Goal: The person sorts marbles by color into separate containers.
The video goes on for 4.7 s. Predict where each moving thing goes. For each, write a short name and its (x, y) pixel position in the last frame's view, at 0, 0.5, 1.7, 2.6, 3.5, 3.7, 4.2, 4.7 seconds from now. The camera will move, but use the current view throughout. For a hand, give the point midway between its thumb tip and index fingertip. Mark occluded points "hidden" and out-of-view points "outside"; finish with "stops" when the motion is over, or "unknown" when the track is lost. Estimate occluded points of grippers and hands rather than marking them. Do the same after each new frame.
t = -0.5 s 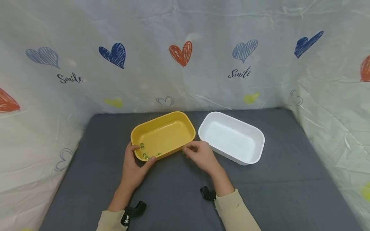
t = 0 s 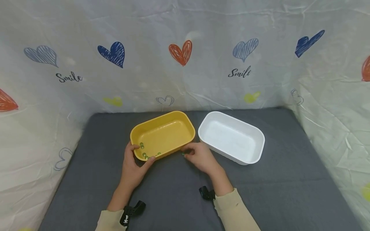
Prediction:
green glass marble: (183, 154) (183, 154) (182, 156) (182, 148) (179, 141) (179, 141) (163, 152) (163, 152)
right hand: (182, 154) (180, 155) (179, 158) (181, 148) (177, 142) stops

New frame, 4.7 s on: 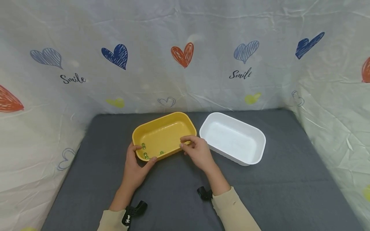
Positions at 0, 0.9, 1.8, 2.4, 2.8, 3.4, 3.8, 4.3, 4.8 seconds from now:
left hand: (147, 153) (146, 153) (146, 154) (146, 154) (147, 153) (157, 160) (196, 166) (209, 160) (207, 159)
right hand: (179, 143) (190, 140) (243, 139) (265, 141) (257, 143) stops

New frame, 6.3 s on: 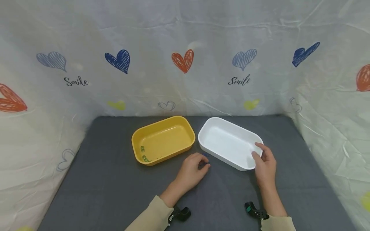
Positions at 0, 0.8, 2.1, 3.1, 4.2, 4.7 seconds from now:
blue glass marble: (208, 163) (218, 148) (231, 146) stops
left hand: (208, 165) (217, 151) (216, 148) (206, 147) (205, 160) (205, 162)

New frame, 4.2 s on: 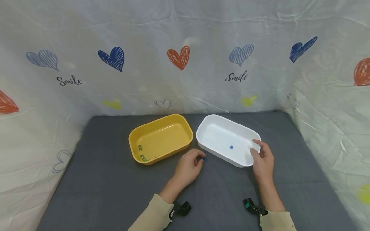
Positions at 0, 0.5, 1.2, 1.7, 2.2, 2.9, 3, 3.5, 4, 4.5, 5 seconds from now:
blue glass marble: hidden hidden (203, 159) (203, 156) (204, 155) (210, 143) (209, 142) (230, 143) stops
left hand: (203, 158) (203, 160) (203, 159) (205, 158) (209, 156) (214, 145) (213, 145) (212, 146) (212, 146) (208, 146) (202, 152)

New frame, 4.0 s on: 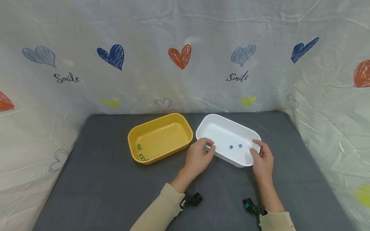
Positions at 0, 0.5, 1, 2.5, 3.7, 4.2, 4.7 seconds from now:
blue glass marble: hidden hidden hidden hidden (209, 156) (214, 150) (219, 144)
left hand: (212, 146) (208, 146) (202, 152) (201, 152) (208, 155) (212, 150) (214, 146)

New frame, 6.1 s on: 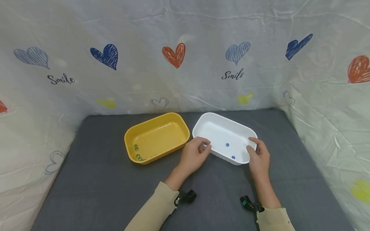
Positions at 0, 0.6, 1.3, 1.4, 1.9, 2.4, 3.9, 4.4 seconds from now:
left hand: (209, 145) (204, 145) (200, 151) (201, 151) (201, 152) (200, 152) (211, 150) (208, 144)

